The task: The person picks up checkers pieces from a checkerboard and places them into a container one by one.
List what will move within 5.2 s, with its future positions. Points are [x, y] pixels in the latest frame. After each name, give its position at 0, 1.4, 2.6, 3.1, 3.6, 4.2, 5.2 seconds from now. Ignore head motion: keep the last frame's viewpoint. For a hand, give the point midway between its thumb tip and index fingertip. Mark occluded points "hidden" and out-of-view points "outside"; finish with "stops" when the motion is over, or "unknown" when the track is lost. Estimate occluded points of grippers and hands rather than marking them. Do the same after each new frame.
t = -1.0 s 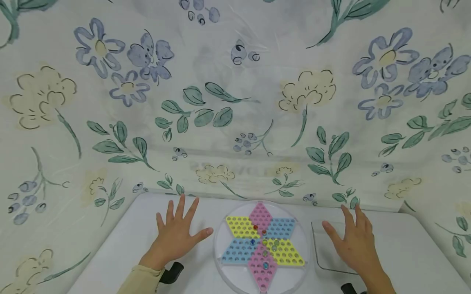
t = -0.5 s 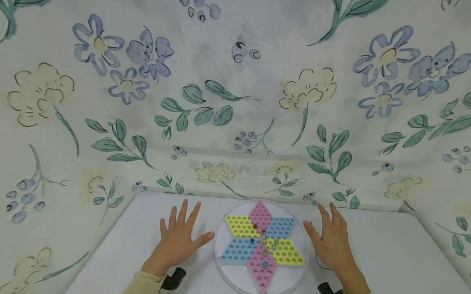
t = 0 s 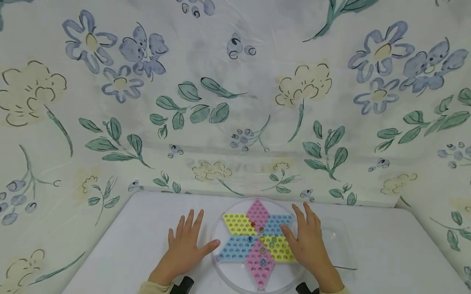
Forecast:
green glass marble: [274, 239] [274, 239] [275, 238] [276, 237] [277, 233] [287, 224] [307, 221]
left hand: [200, 223] [213, 243] unknown
right hand: [274, 213] [259, 234] [261, 238] [262, 234] [262, 231] [272, 223] [293, 220]

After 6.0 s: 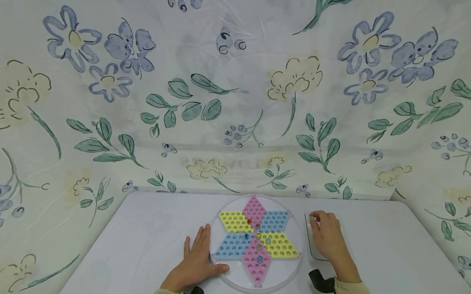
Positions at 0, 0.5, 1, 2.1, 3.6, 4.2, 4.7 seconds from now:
green glass marble: [311, 218] [311, 220] hidden [327, 252] stops
right hand: [299, 216] [299, 220] [298, 223] [280, 221] [253, 240] [252, 244] [254, 245]

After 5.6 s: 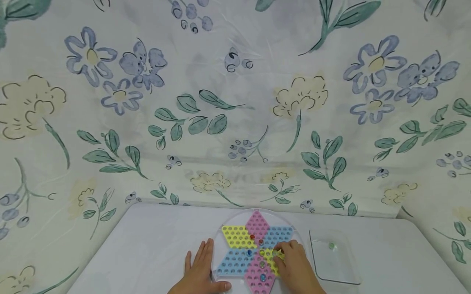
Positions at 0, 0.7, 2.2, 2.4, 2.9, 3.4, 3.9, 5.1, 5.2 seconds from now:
pale blue glass marble: [275, 253] [285, 245] [311, 236] [313, 236] [316, 238] [316, 240] hidden [344, 274] [344, 274]
right hand: [262, 252] [270, 245] [296, 234] [299, 235] [302, 237] [302, 238] [302, 238] [282, 239] [279, 240]

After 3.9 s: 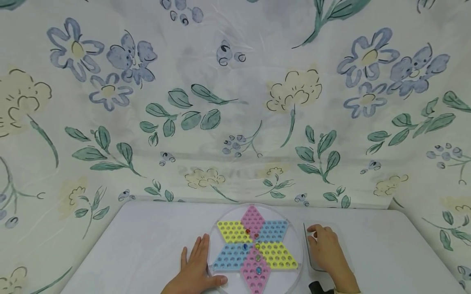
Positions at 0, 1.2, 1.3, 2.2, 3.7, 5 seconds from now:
right hand: [296, 232] [277, 233] [274, 234] [257, 245] [243, 269] [244, 270]

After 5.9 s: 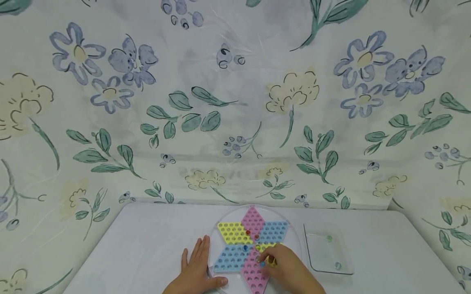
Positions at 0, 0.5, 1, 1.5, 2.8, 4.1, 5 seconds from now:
bright blue glass marble: [263, 264] [266, 260] [275, 251] [286, 242] [305, 231] hidden [332, 244]
right hand: [248, 263] [252, 258] [259, 251] [270, 242] [289, 229] [295, 230] [276, 230]

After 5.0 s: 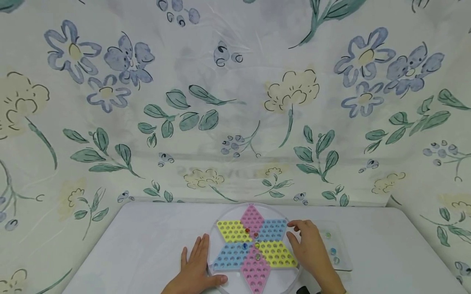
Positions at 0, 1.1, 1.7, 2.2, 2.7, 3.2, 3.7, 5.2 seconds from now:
clear greenish glass marble: [258, 256] [258, 256] [258, 256] [258, 255] [258, 255] [258, 256] [259, 255] [268, 244]
right hand: [275, 228] [249, 243] [244, 249] [243, 252] [243, 255] [244, 256] [244, 255] [254, 243]

